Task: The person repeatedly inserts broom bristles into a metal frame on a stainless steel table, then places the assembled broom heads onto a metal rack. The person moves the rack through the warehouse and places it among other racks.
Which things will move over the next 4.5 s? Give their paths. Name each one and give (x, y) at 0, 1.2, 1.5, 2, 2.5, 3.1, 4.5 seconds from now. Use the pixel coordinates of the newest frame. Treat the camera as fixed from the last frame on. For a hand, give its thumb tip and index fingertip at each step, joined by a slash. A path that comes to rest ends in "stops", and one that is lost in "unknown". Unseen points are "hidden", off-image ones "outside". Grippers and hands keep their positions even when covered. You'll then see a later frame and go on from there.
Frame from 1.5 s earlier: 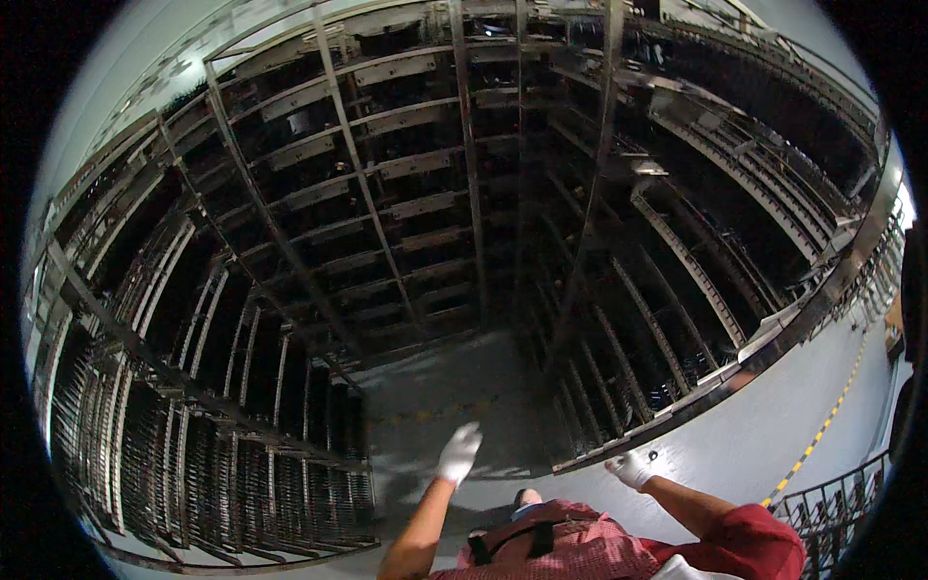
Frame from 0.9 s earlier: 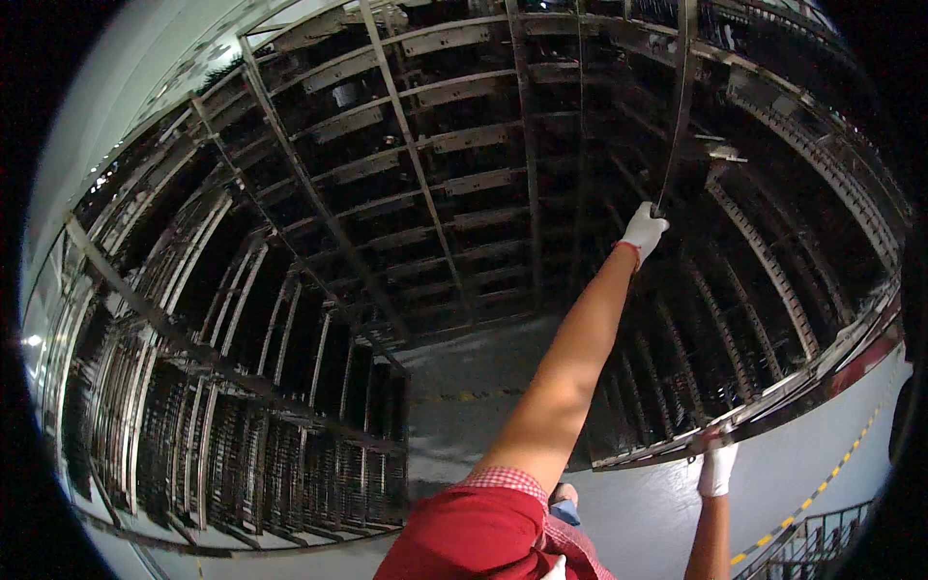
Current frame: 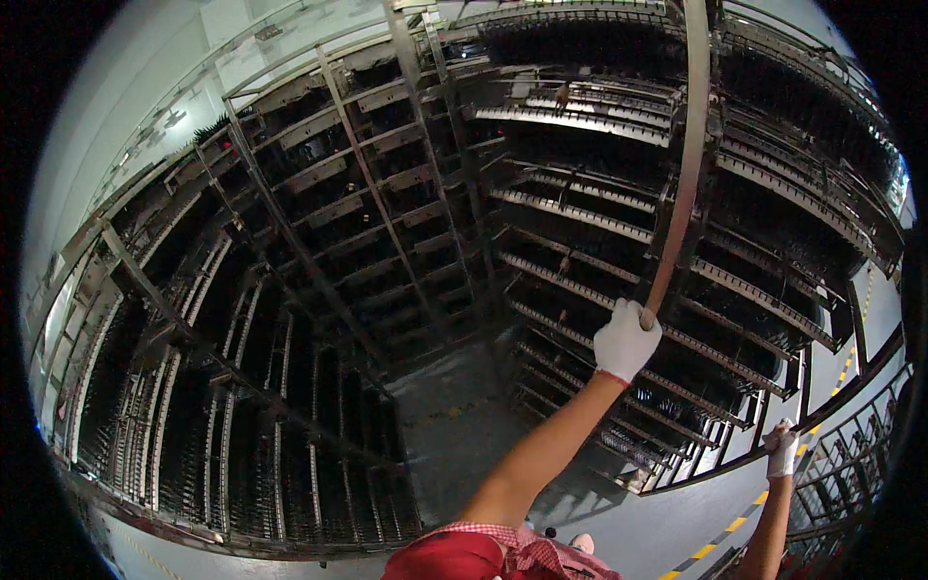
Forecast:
tall steel rack with dark parts: (667, 261) (691, 303) (672, 311) (669, 314) (633, 314) (686, 302) (606, 210)
left hand: (651, 318)/(637, 323) (603, 338)/(592, 338) (584, 400)/(562, 392) (416, 456)/(378, 430) (697, 507)/(692, 487) (744, 365)/(748, 346) (749, 335)/(760, 343)
right hand: (779, 423)/(779, 429) (729, 473)/(726, 478) (744, 478)/(742, 479) (597, 569)/(595, 561) (614, 575)/(592, 564) (760, 397)/(742, 391) (609, 257)/(594, 241)

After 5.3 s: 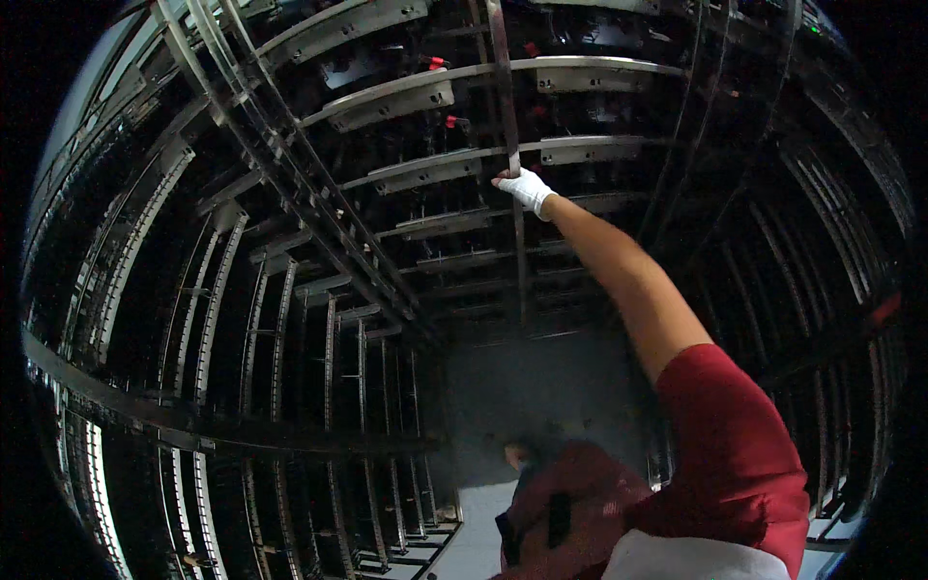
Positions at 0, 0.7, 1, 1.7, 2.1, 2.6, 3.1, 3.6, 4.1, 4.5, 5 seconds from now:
tall steel rack with dark parts: (218, 377) (221, 470) (186, 489) hidden hidden hidden hidden hidden hidden hidden hidden
tall steel rack with red tags: (500, 159) (512, 194) (519, 212) (563, 455) outside hidden hidden outside hidden (428, 547) hidden
right hand: (489, 180)/(497, 178) (496, 188)/(501, 199) (501, 202)/(508, 215) (525, 437)/(535, 435) (572, 556)/(575, 541) outside (684, 575)/(681, 561) unknown

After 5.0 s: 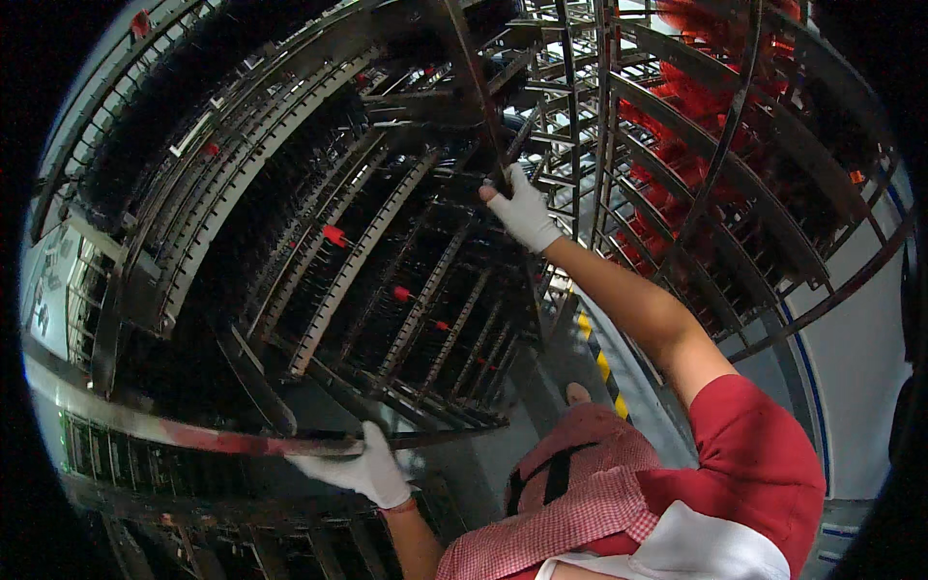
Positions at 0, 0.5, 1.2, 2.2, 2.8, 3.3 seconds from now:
tall steel rack with red tags: (334, 246) (300, 218) (337, 154) (335, 134) (339, 116) (345, 115)
left hand: (355, 416)/(288, 442) (338, 400)/(325, 404) (336, 301)/(299, 306) (327, 201)/(308, 186) (297, 138)/(282, 152) (295, 133)/(298, 139)
right hand: (478, 192)/(502, 177) (486, 171)/(501, 157) (489, 128)/(500, 128) (331, 146)/(335, 122) (362, 149)/(371, 134) (374, 158)/(389, 138)

